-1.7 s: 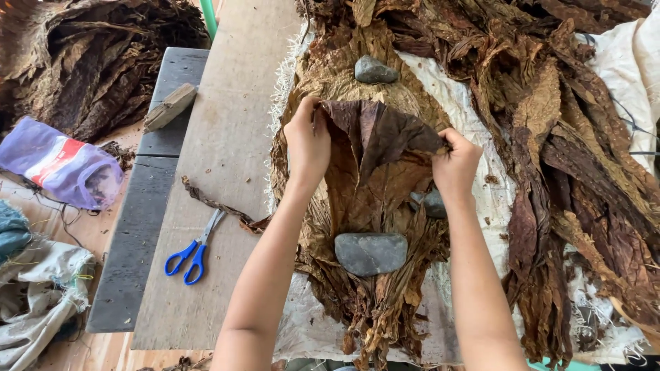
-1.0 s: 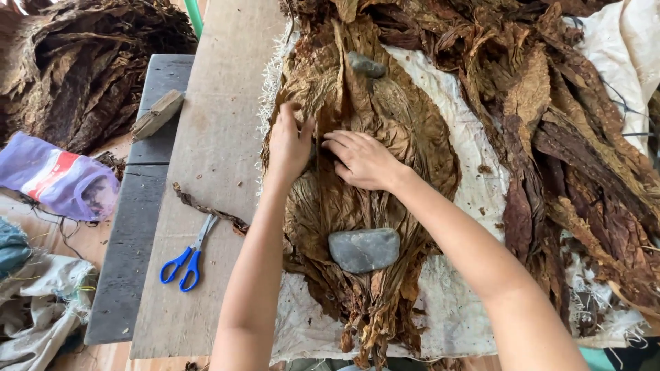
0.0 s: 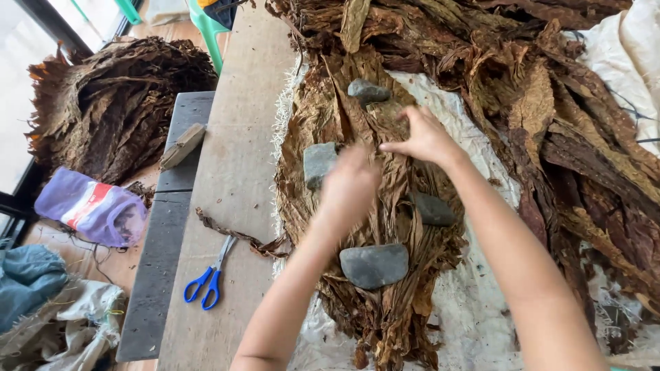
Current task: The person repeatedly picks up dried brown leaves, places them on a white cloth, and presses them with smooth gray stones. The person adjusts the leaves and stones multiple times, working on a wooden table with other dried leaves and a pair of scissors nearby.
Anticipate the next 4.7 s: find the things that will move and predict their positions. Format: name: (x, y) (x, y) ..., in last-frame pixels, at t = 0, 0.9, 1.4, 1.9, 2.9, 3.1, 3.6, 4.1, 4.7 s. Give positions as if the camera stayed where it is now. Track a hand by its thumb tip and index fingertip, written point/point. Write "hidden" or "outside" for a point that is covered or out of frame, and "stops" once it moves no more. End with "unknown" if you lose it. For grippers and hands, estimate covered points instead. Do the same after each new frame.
small lumpy gray stone: (368, 91) (368, 91) (368, 91) (368, 91) (368, 91) (368, 91) (372, 98) (324, 80) (369, 91)
smooth dark gray stone: (433, 209) (384, 172) (373, 173) (375, 175) (428, 210) stops
dried brown leaf: (371, 185) (379, 196) (383, 196) (385, 196) (375, 189) (356, 186) (368, 194) (365, 188) (373, 184)
left hand: (374, 192)/(377, 179) (387, 197)/(376, 166) (375, 195)/(358, 166) (378, 193)/(361, 166) (346, 176)/(349, 160) (307, 122)/(314, 111) (377, 109)/(353, 95) (328, 85)/(325, 88) (369, 108)/(367, 77)
right hand: (375, 148)/(394, 121) (404, 151)/(408, 152) (429, 175)/(430, 164) (433, 194)/(427, 178) (419, 180)/(424, 167) (355, 178)/(362, 144) (353, 161)/(349, 154) (383, 115)/(380, 111) (386, 106)/(387, 107)

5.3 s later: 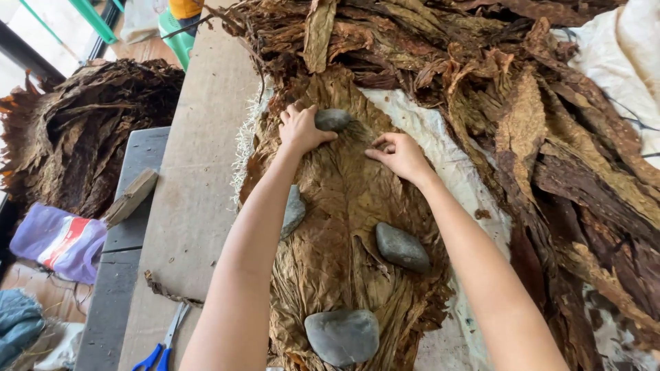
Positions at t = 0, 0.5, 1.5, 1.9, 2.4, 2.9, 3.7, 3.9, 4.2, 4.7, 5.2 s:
dried brown leaf: (345, 211) (344, 233) stops
long dark reddish-brown leaf: hidden hidden hidden hidden hidden hidden (589, 246) (468, 240) (393, 208) (379, 183) (385, 211)
left hand: (338, 139)/(315, 107) (348, 178)/(347, 149) (355, 163)/(352, 147) (358, 176)/(349, 156) (368, 193)/(352, 171) (380, 202)/(359, 175) (373, 201)/(366, 180) (380, 188)/(388, 187) (371, 190)/(361, 162) (387, 210)/(380, 166) (359, 175)/(357, 162)
right hand: (369, 151)/(375, 145) (351, 179)/(355, 154) (363, 169)/(356, 152) (361, 170)/(355, 152) (359, 177)/(355, 155) (412, 176)/(418, 165) (543, 173)/(520, 173) (430, 193)/(423, 188) (377, 226)/(393, 188) (401, 200)/(405, 186) (383, 198)/(385, 177)

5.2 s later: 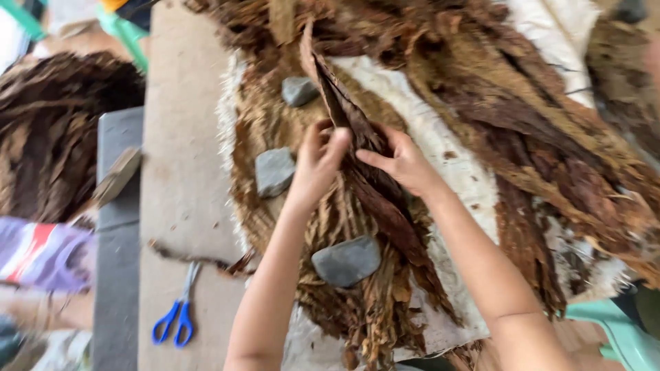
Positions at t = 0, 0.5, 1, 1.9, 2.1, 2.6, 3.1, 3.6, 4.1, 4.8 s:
long dark reddish-brown leaf: (363, 160) (356, 137) (374, 157) (368, 146) (353, 143) (218, 156) (318, 99) (334, 124) (320, 145) (321, 155)
left hand: (336, 128)/(332, 119) (332, 134)/(321, 125) (366, 159)/(358, 148) (325, 120)/(321, 119) (298, 117)/(261, 91) (211, 131)/(94, 134) (325, 139)/(310, 103) (325, 185)/(334, 161) (325, 228)/(307, 182) (281, 206)/(257, 178)
right hand: (360, 148)/(359, 129) (393, 127)/(401, 108) (377, 131)/(390, 127) (414, 106)/(416, 108) (414, 105)/(416, 110) (339, 259)/(328, 170) (333, 165)/(348, 122) (370, 149)/(359, 156) (353, 150)/(352, 148) (399, 166)/(391, 155)

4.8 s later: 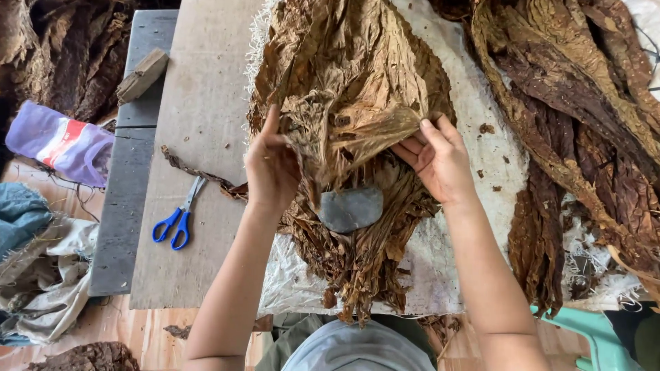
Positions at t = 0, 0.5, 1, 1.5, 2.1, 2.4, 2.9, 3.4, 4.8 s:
large flat gray stone: (351, 208) (340, 212) (436, 152) (372, 197) (349, 227) (361, 230) stops
angular light gray stone: (294, 104) (294, 104) (294, 104) (294, 104) (294, 104) hidden hidden hidden (287, 26)
long dark reddish-brown leaf: (345, 98) (330, 80) (341, 118) (357, 131) (346, 122) (355, 116) (344, 96) (327, 127) (355, 137)
left hand: (291, 140)/(275, 108) (320, 151)/(266, 81) (335, 166)/(276, 118) (346, 239)/(311, 173) (295, 215)/(297, 182) (330, 86)/(310, 85) (286, 69)/(275, 72) (287, 90)/(287, 98) (347, 112)/(350, 91)
right hand: (425, 127)/(420, 114) (347, 235)/(355, 190) (449, 163)/(411, 142) (378, 215)/(370, 178) (334, 227)/(351, 187) (366, 91)/(394, 50) (412, 72)/(410, 17) (334, 102)/(323, 80) (276, 68)/(301, 1)

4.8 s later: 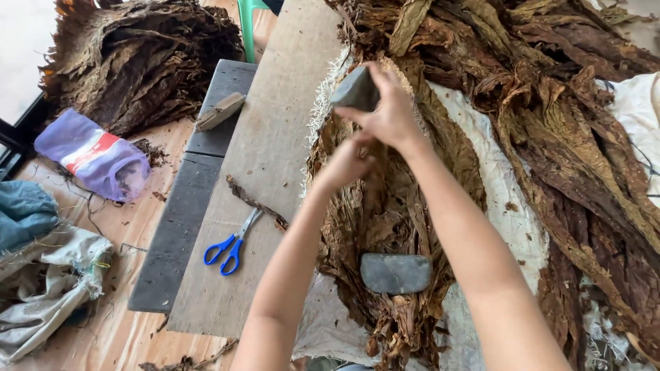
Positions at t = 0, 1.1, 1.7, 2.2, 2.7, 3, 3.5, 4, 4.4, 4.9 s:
angular light gray stone: (355, 92) (353, 149) (325, 148) stops
smooth dark gray stone: (438, 208) (438, 208) (438, 208) (438, 208) (425, 215) (466, 260) (396, 181) (444, 213) (454, 202) (454, 202)
long dark reddish-brown leaf: (382, 185) (374, 185) (370, 176) (395, 148) (379, 166) (388, 166) (400, 168) (384, 159) stops
left hand: (376, 164)/(380, 147) (331, 130)/(324, 127) (295, 156)/(287, 142) (406, 178)/(393, 152) (417, 216)/(424, 198) (443, 253)/(451, 242) (391, 199)/(384, 174) (438, 225)/(447, 196) (420, 151)/(397, 123) (364, 65)/(356, 65)
right hand: (332, 120)/(359, 75) (348, 177)/(349, 127) (374, 142)/(398, 100) (465, 121)/(461, 119) (398, 160)/(409, 155) (437, 172)/(439, 155) (467, 186)/(463, 170) (455, 200)/(451, 182) (427, 108)/(432, 104) (416, 80)/(415, 78)

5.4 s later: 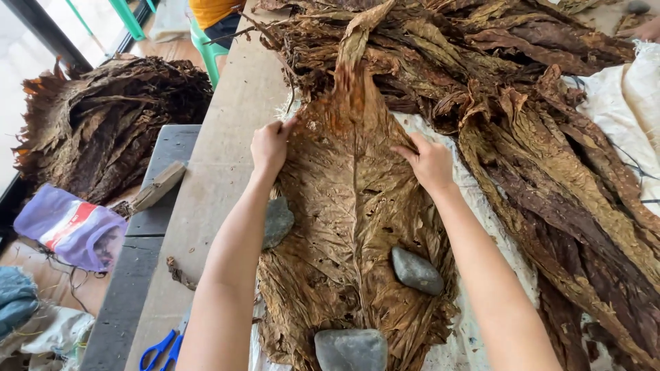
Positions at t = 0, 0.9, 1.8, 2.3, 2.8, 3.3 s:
small lumpy gray stone: hidden (329, 90) (353, 69) (357, 109) (352, 113) (352, 113)
smooth dark gray stone: (417, 271) (417, 271) (417, 271) (417, 271) (417, 271) (431, 288)
long dark reddish-brown leaf: (353, 211) (350, 209) (349, 204) (348, 230) (336, 229) (339, 221)
left hand: (297, 120)/(288, 135) (335, 104)/(332, 104) (365, 86)/(349, 46) (364, 119)/(347, 84) (414, 196)/(392, 173) (422, 292)/(427, 252)
right hand: (389, 146)/(403, 138) (397, 122)/(397, 116) (402, 99)/(406, 88) (387, 157)/(404, 135) (414, 187)/(412, 170) (416, 196)/(410, 178)

